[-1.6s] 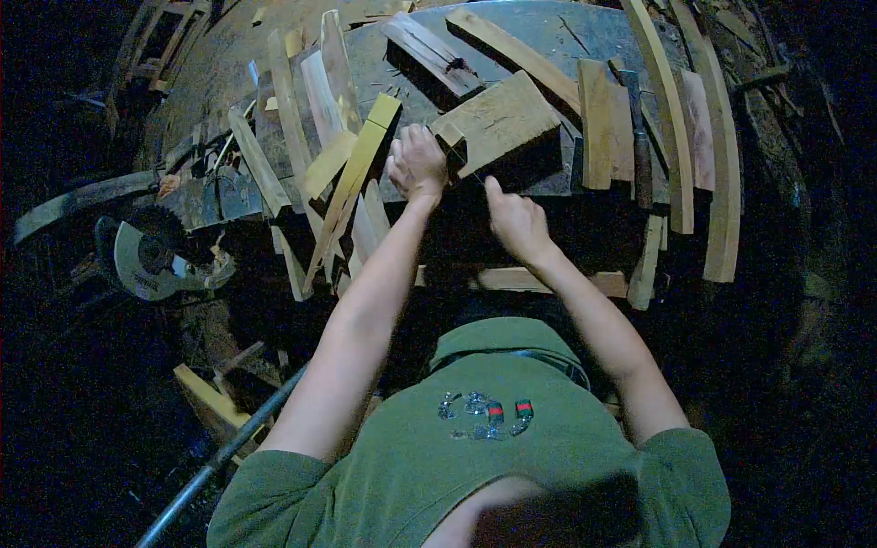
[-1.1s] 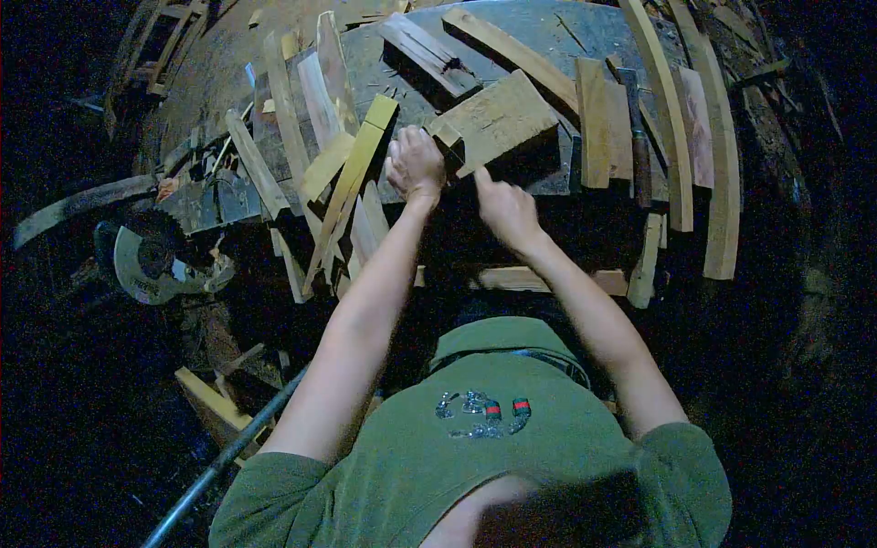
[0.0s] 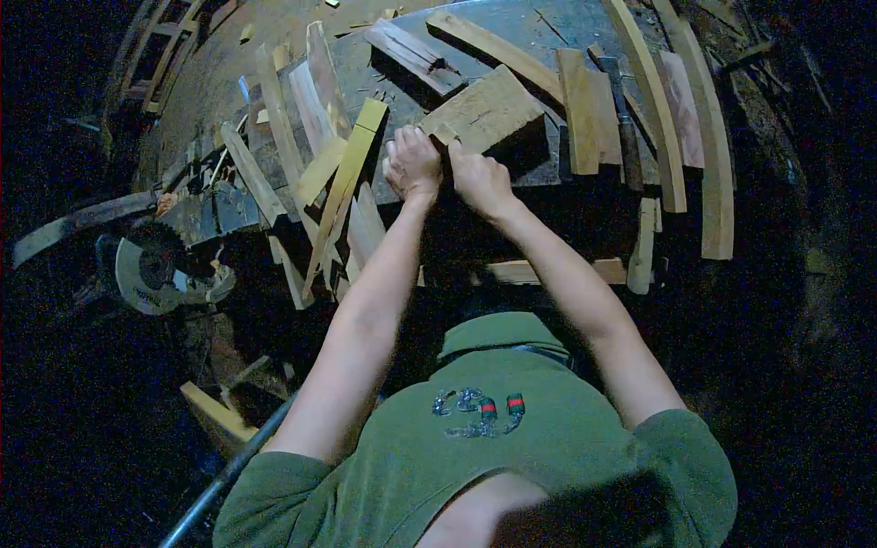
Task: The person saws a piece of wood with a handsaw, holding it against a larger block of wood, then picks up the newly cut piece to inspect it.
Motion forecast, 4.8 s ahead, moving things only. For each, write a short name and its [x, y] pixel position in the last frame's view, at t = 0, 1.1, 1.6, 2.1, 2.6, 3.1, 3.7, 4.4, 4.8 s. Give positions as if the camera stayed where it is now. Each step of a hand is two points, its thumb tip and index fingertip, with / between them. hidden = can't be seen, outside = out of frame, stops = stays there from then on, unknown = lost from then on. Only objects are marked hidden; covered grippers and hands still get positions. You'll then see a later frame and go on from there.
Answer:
narrow-bladed handsaw: [433, 138] [466, 166] [464, 163] [459, 158] [477, 109] [466, 141] [460, 164] [443, 151] [465, 167]
left hand: [420, 130]/[416, 136] [417, 129]/[412, 136] [416, 131]/[413, 138] [417, 130]/[412, 135] [421, 131]/[407, 125] [419, 153]/[416, 141] [411, 137]/[405, 146] stops
right hand: [460, 160]/[459, 152] [508, 204]/[502, 189] [501, 203]/[500, 198] [497, 197]/[495, 184] [502, 166]/[506, 164] [498, 191]/[506, 188] [498, 198]/[495, 178] [482, 183]/[473, 166] [502, 207]/[500, 201]

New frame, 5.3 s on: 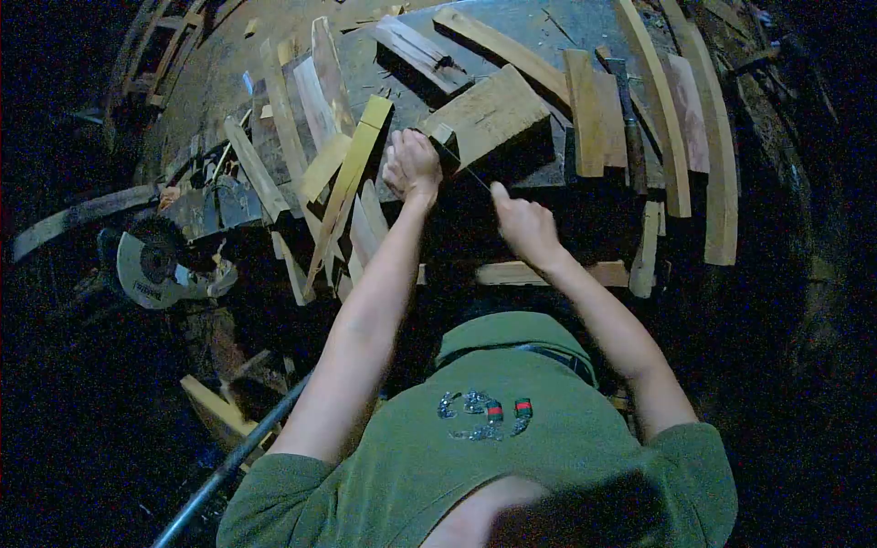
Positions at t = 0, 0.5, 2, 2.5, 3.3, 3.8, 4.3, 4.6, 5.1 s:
narrow-bladed handsaw: [466, 167] [460, 160] [438, 141] [435, 139] [459, 164] [456, 157] [436, 133] [476, 94] [473, 141]
left hand: [416, 133]/[412, 143] [419, 132]/[415, 141] [417, 133]/[413, 142] [418, 132]/[414, 141] [418, 131]/[414, 140] [420, 131]/[417, 140] [427, 134]/[422, 140] [431, 132]/[417, 134] [425, 151]/[422, 136]
right hand: [508, 206]/[503, 194] [500, 199]/[494, 187] [467, 166]/[463, 157] [465, 165]/[460, 153] [498, 201]/[493, 186] [490, 193]/[488, 182] [463, 170]/[469, 163] [500, 163]/[505, 157] [503, 191]/[509, 189]

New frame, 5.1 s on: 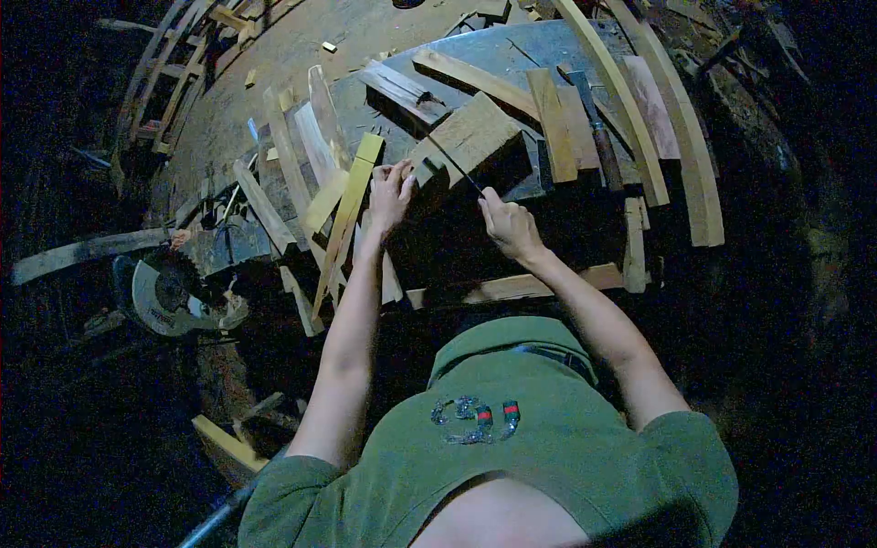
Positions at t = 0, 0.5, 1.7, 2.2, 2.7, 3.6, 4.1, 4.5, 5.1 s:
narrow-bladed handsaw: [452, 160] [444, 186] [417, 161] [420, 161] [435, 168] [420, 163] [417, 163] [421, 167] [423, 166]
left hand: [413, 176]/[410, 164] [407, 158]/[401, 161] [399, 158]/[399, 166] [396, 155]/[397, 163] [388, 147]/[389, 156] [395, 154]/[395, 165] [396, 155]/[398, 164] [399, 154]/[400, 163] [394, 159]/[397, 168]
right hand: [484, 202]/[490, 200] [472, 213]/[477, 210] [450, 185]/[447, 178] [447, 181]/[445, 176] [472, 194]/[471, 188] [448, 185]/[446, 175] [444, 181]/[441, 169] [449, 189]/[449, 185] [448, 189]/[450, 183]

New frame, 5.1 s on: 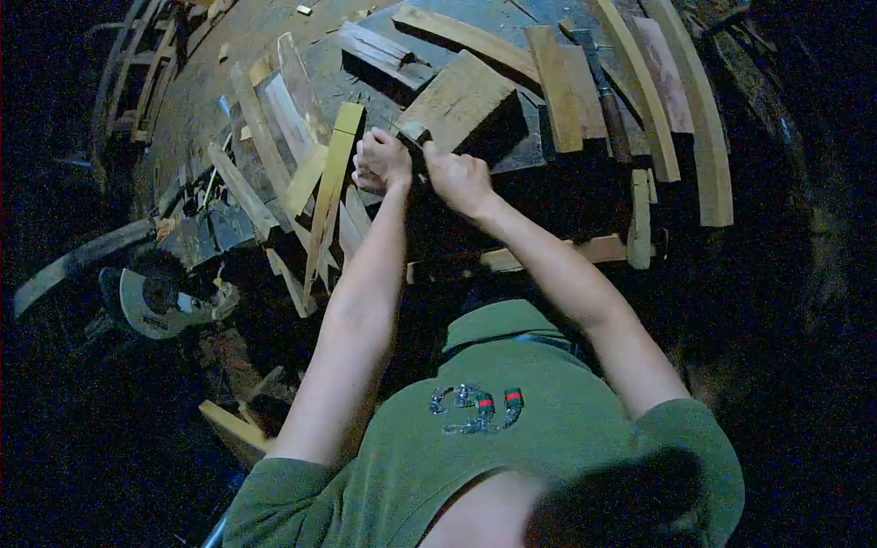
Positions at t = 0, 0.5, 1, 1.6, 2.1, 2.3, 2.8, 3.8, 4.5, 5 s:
narrow-bladed handsaw: [408, 138] [409, 137] [408, 137] [413, 143] [440, 163] [408, 138] [402, 133] [441, 138] [423, 150] [407, 148]
left hand: [376, 129]/[380, 138] [377, 129]/[379, 139] [376, 127]/[380, 138] [384, 130]/[386, 140] [376, 128]/[379, 138] [377, 124]/[379, 134] [376, 126]/[378, 136] [387, 147]/[383, 140] [377, 137]/[377, 145] [379, 133]/[379, 143]
right hand: [438, 162]/[440, 155] [438, 158]/[437, 151] [437, 160]/[437, 155] [442, 169]/[445, 160] [483, 201]/[481, 192] [442, 162]/[438, 153] [434, 154]/[432, 143] [489, 186]/[496, 187] [469, 182]/[468, 177] [443, 169]/[445, 169]

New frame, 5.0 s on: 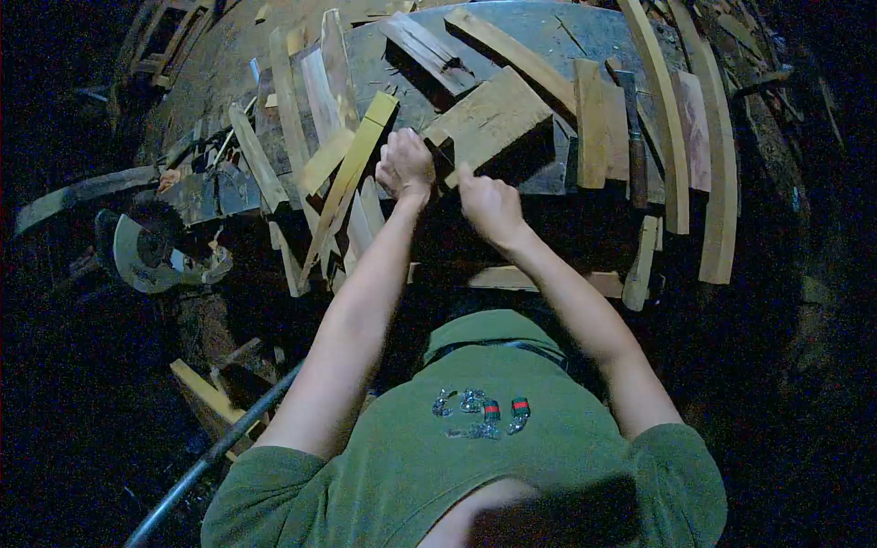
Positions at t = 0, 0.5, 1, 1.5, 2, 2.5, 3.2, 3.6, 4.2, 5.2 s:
narrow-bladed handsaw: [438, 153] [435, 146] [431, 143] [433, 146] [437, 147] [443, 153] [448, 160] [456, 172] [440, 150] [495, 121]
right hand: [470, 181]/[471, 181] [463, 177]/[462, 169] [460, 168]/[455, 153] [463, 172]/[461, 162] [471, 178]/[467, 166] [478, 186]/[472, 172] [485, 197]/[481, 183] [490, 212]/[489, 206] [472, 185]/[472, 177] [519, 184]/[526, 185]

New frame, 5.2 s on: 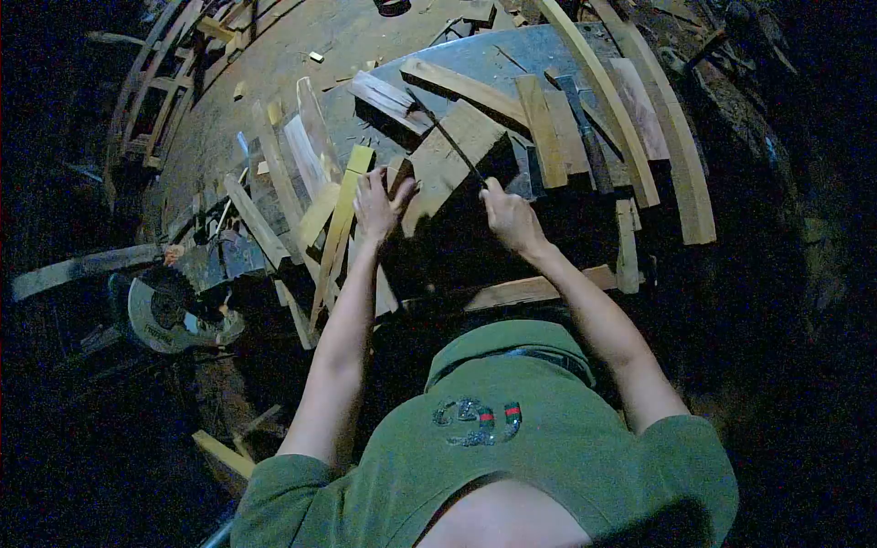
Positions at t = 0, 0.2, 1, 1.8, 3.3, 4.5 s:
narrow-bladed handsaw: [454, 145] [451, 173] [427, 183] [438, 193] [428, 122] [452, 177]
short rectangular wood piece: [395, 177] [410, 184] [403, 179] [409, 175] [406, 175] [448, 253]
left hand: [398, 182]/[387, 166] [411, 197]/[397, 174] [397, 175]/[388, 170] [393, 167]/[391, 175] [396, 166]/[388, 169] [389, 255]/[394, 233]
right hand: [486, 195]/[493, 194] [484, 215]/[491, 212] [465, 211]/[467, 209] [476, 219]/[474, 212] [458, 162]/[469, 167] [485, 243]/[478, 258]

